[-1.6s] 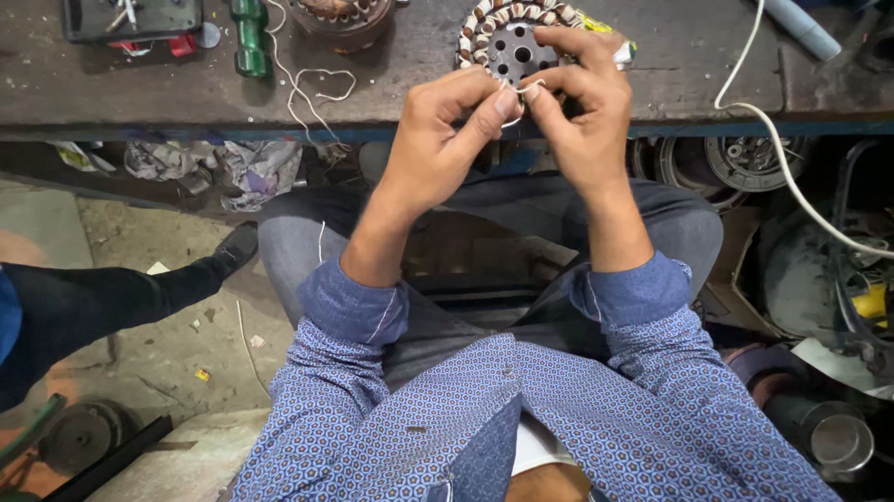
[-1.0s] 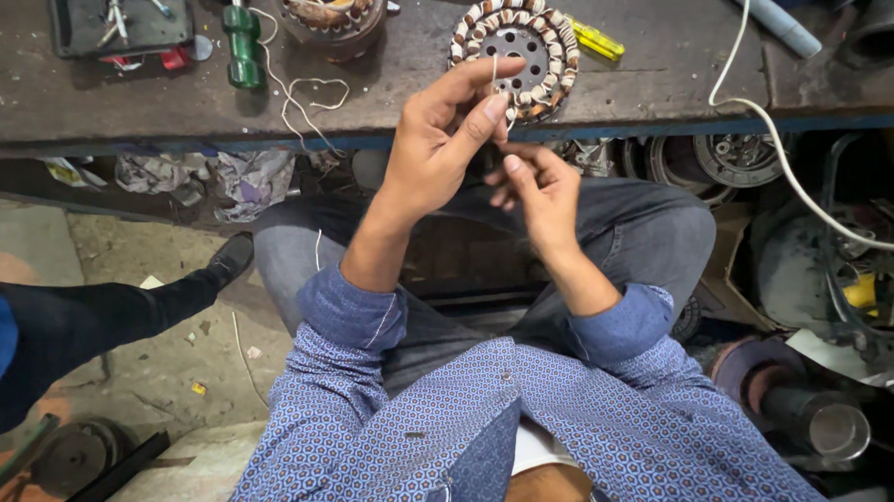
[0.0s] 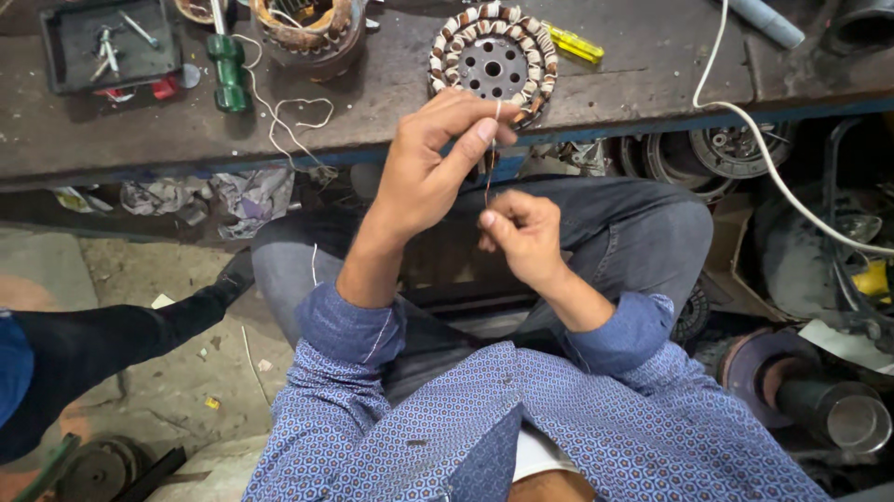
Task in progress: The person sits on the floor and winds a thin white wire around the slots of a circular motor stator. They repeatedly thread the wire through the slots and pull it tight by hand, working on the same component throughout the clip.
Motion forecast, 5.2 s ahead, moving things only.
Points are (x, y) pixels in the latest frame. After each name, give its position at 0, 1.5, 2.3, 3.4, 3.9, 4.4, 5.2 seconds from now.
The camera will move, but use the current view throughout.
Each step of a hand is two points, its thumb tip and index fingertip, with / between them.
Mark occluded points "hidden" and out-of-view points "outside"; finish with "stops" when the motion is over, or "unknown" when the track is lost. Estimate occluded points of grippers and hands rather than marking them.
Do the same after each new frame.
thin white winding thread: (493, 151) (497, 109) (468, 182) (483, 151) (501, 164) (494, 140) (512, 109)
left hand: (489, 128)/(511, 110) (498, 125)/(496, 115) (469, 131)/(473, 119) (470, 140)/(491, 122) (469, 133)/(484, 115) (476, 128)/(484, 117) (483, 133)/(478, 96)
right hand: (484, 215)/(486, 228) (445, 278)/(446, 268) (455, 266)/(453, 253) (483, 195)/(488, 158) (507, 204)/(503, 207) (533, 170)/(531, 199) (523, 64)/(523, 16)

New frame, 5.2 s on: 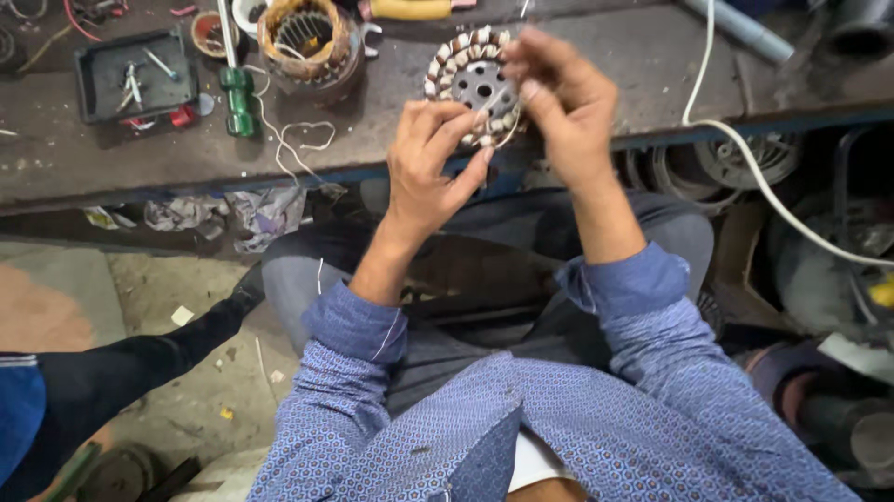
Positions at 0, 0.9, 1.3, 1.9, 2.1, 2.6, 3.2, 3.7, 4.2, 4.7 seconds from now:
thin white winding thread: (511, 128) (482, 132) (496, 136) (518, 141) (506, 134) (539, 116) (518, 131) (490, 125) (508, 120) (494, 102)
left hand: (486, 150)/(481, 117) (485, 130)/(481, 124) (483, 120)/(470, 121) (503, 153)/(493, 127) (511, 152)/(508, 126) (486, 147)/(484, 145) (501, 150)/(499, 138) (485, 131)/(478, 121) (493, 145)/(482, 99) (477, 135)/(446, 53)
right hand: (521, 89)/(520, 49) (495, 137)/(503, 123) (503, 141)/(512, 123) (524, 137)/(525, 124) (521, 129)/(524, 114) (594, 92)/(601, 85) (526, 129)/(535, 117) (503, 133)/(499, 115) (525, 99)/(533, 90) (509, 105)/(516, 103)

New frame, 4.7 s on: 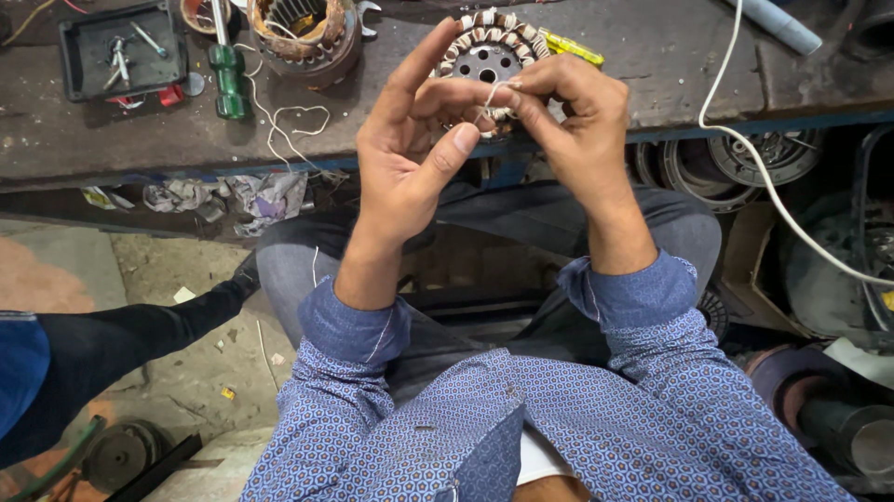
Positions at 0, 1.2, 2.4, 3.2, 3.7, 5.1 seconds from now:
thin white winding thread: (494, 91) (481, 105) (476, 121) (478, 119) (484, 128) (479, 131)
left hand: (473, 130)/(438, 37) (471, 137)/(415, 16) (468, 153)/(434, 33) (470, 149)/(436, 38) (469, 148)/(436, 41) (440, 172)/(420, 19)
right hand: (513, 91)/(521, 90) (508, 97)/(515, 93) (512, 109)/(506, 100) (518, 103)/(511, 90) (495, 113)/(495, 106) (502, 170)/(529, 164)

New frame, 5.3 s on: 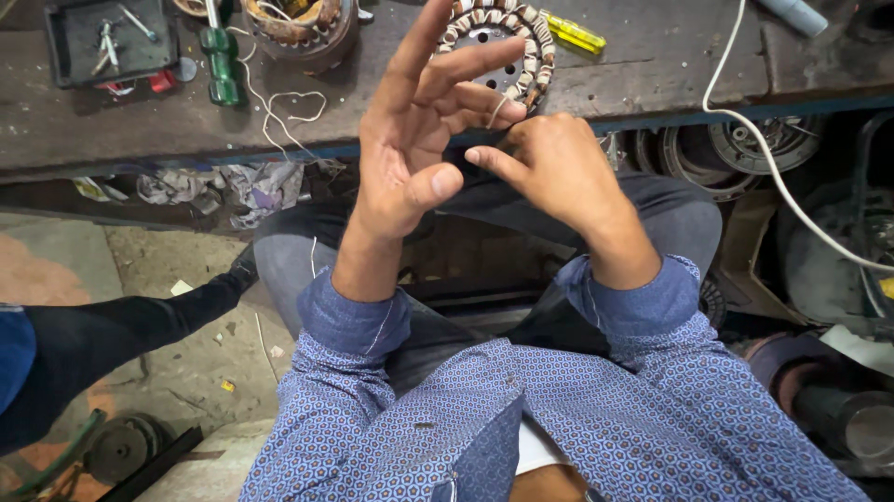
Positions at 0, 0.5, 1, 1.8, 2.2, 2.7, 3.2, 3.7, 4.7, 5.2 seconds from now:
thin white winding thread: (497, 110) (498, 104) (507, 93) (470, 176) (459, 195) (465, 186) (465, 189) (485, 134) (497, 155) (489, 156)
left hand: (448, 174)/outside (483, 157)/(448, 13) (492, 156)/(454, 10) (471, 146)/(466, 71) (493, 125)/(494, 111) (483, 124)/(475, 112) (479, 117)/(473, 104) (479, 124)/(476, 110) (481, 122)/(469, 112) (489, 114)/(482, 104)
right hand: (471, 159)/(509, 159) (510, 136)/(495, 137) (507, 142)/(500, 147) (469, 285)/(462, 275) (462, 277)/(458, 267) (460, 269)/(461, 259) (467, 251)/(461, 240) (479, 168)/(467, 138) (503, 183)/(512, 192) (493, 172)/(495, 187)

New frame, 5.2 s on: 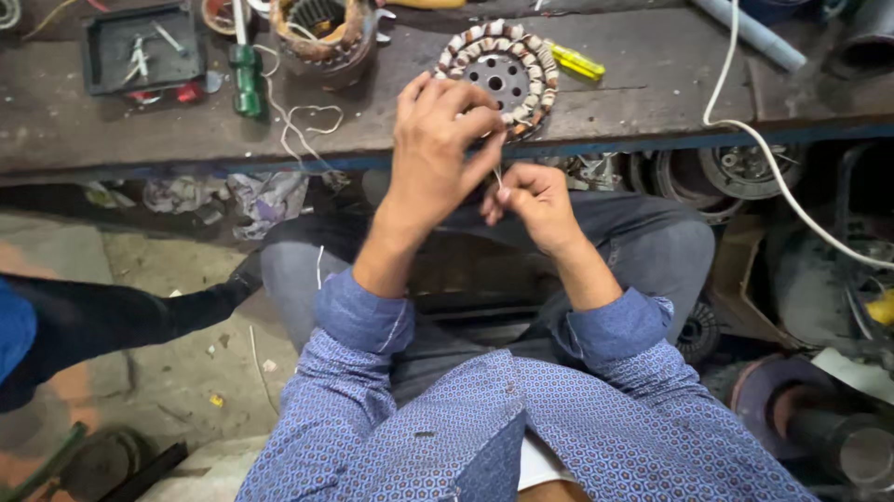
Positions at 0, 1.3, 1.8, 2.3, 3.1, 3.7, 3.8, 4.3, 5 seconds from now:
thin white winding thread: (499, 174) (529, 109) (523, 112) (523, 71) (533, 88) (524, 105) (527, 100) (522, 108) (513, 111)
left hand: (502, 135)/(496, 126) (494, 121)/(498, 118) (498, 135)/(502, 122) (497, 137)/(480, 61) (501, 138)/(500, 97) (499, 140)/(497, 106) (495, 138)/(496, 104) (493, 140)/(494, 104) (458, 127)/(467, 68)
right hand: (501, 191)/(501, 205) (589, 109)/(588, 116) (555, 94)/(548, 87) (538, 88)/(549, 88) (547, 88)/(555, 89) (533, 108)/(537, 102) (537, 110)/(540, 102) (534, 121)/(548, 122) (534, 104)/(543, 103)

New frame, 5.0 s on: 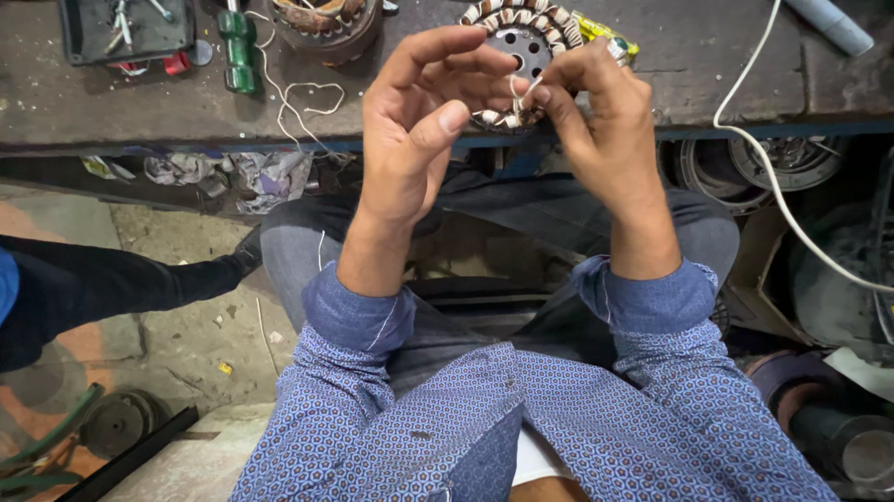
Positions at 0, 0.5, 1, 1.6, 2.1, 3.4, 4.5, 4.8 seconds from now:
thin white winding thread: (521, 93) (501, 87) (494, 113) (492, 132) (491, 149) (498, 145) (487, 161) (470, 172)
left hand: (458, 112)/(469, 46) (449, 82)/(451, 39) (498, 100)/(488, 42) (497, 104)/(483, 101) (508, 99)/(493, 109) (502, 114)/(497, 105) (489, 124)/(497, 108) (504, 136)/(508, 118)
right hand: (545, 86)/(555, 84) (514, 109)/(527, 101) (501, 157)/(540, 166) (492, 153)/(479, 173) (470, 200)/(478, 221) (471, 183)/(474, 192) (459, 186)/(461, 180) (468, 173)/(469, 165)

